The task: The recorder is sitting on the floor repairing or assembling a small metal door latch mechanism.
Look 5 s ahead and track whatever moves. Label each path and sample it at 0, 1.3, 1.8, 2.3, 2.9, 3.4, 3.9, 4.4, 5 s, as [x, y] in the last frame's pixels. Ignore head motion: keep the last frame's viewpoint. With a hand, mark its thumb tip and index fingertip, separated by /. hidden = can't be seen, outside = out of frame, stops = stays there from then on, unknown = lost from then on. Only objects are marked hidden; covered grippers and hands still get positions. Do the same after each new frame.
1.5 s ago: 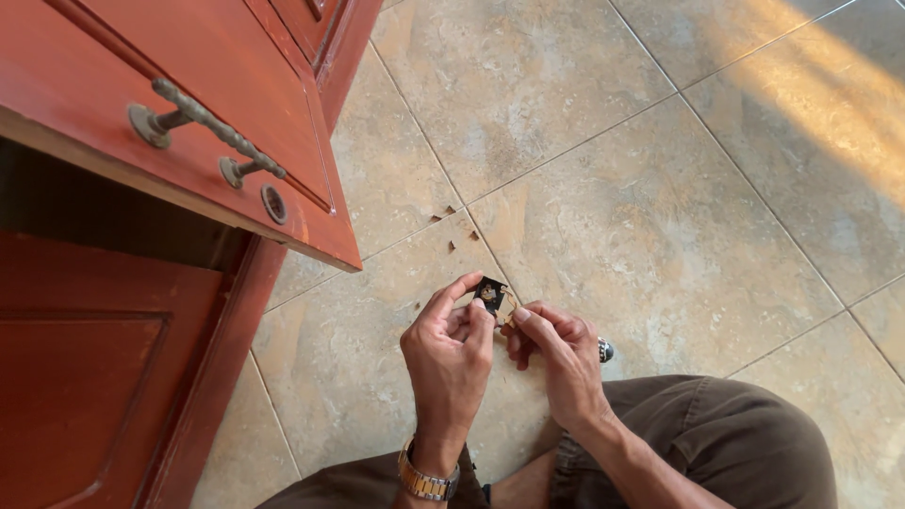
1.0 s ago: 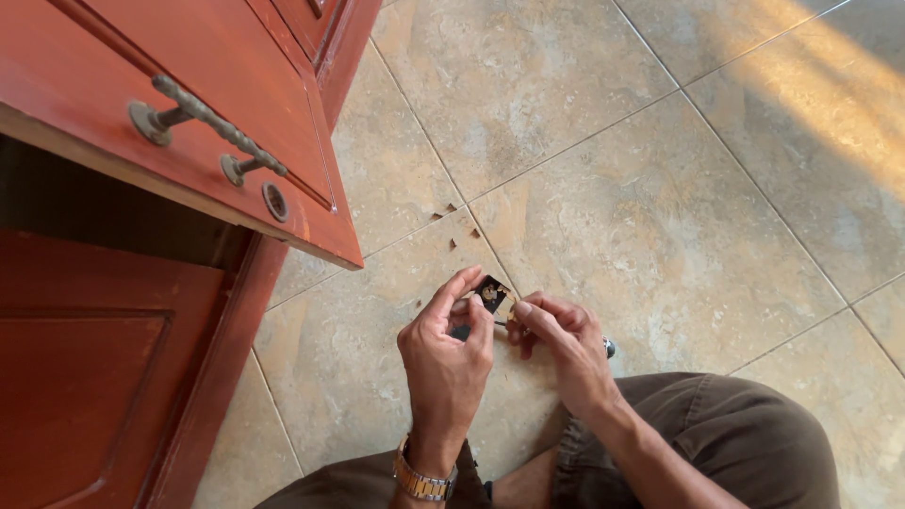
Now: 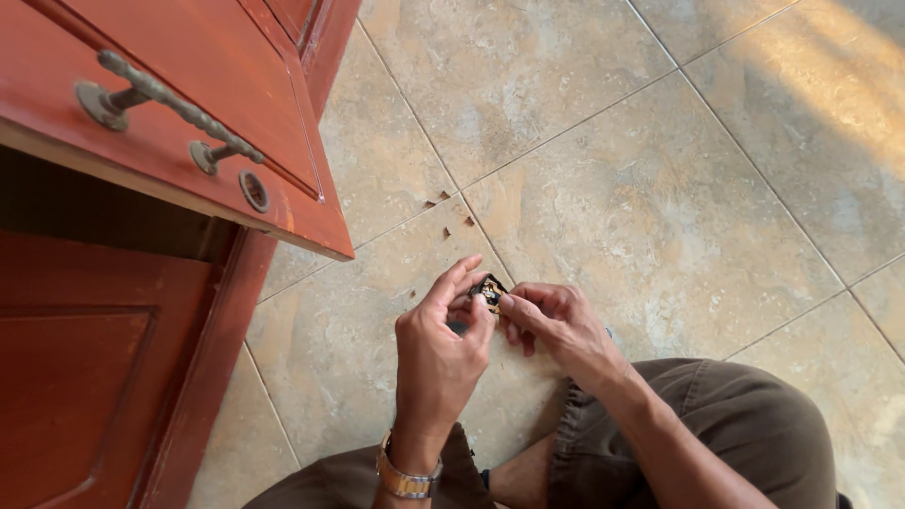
black metal lock housing: [488, 291] [494, 283] [494, 280] stops
brass latch bolt plate: [496, 303] [503, 295] [503, 290] stops
left hand: [479, 297]/[473, 252] [489, 294]/[475, 261] [496, 291]/[484, 258] [491, 287]/[483, 258] [485, 285]/[487, 260] [486, 285]/[489, 259] [477, 279]/[488, 258] stops
right hand: [505, 298]/[508, 330] [514, 293]/[500, 279] [518, 290]/[505, 270] [518, 290]/[510, 271] stops

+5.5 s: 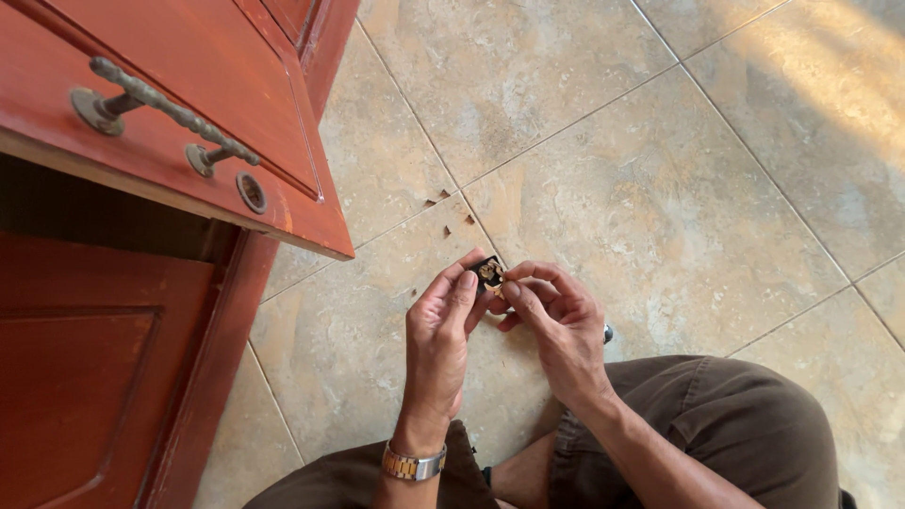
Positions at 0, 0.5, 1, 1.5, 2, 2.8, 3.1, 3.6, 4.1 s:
right hand: [514, 291]/[510, 275] [510, 293]/[507, 273] [502, 300]/[507, 272] [505, 300]/[510, 273] [498, 302]/[500, 276] [493, 304]/[499, 283] [493, 305]/[499, 284] [496, 304]/[499, 278] [519, 283]/[504, 287]

